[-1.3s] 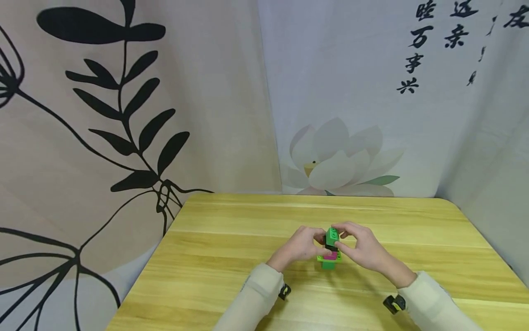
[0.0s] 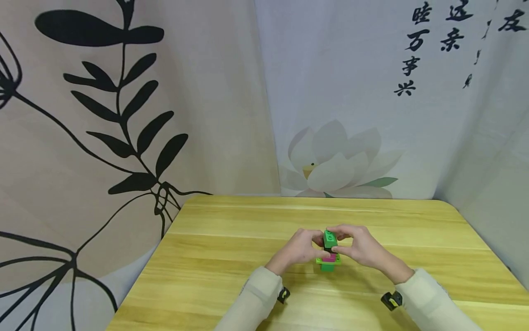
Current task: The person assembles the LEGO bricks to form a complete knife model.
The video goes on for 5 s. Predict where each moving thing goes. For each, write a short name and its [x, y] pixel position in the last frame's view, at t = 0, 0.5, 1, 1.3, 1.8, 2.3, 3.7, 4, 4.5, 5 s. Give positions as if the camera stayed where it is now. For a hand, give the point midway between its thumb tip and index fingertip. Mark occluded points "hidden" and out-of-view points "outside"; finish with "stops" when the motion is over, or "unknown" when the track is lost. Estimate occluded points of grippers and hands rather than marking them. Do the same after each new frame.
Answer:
right hand: [324, 240] [323, 239] [324, 242] [324, 244] [323, 242] [322, 243] [324, 243] [325, 249] [324, 252] [321, 244]

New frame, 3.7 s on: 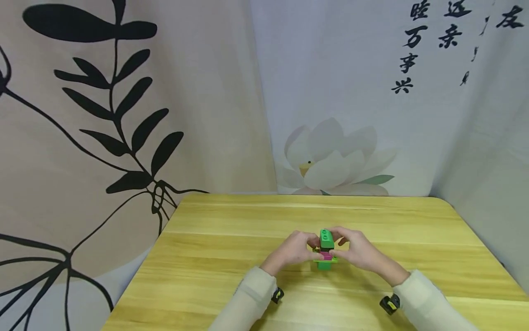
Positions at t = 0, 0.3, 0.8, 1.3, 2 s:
green, pink and black LEGO knife model: [326, 251] [326, 251] [325, 250] [320, 244] [316, 242]

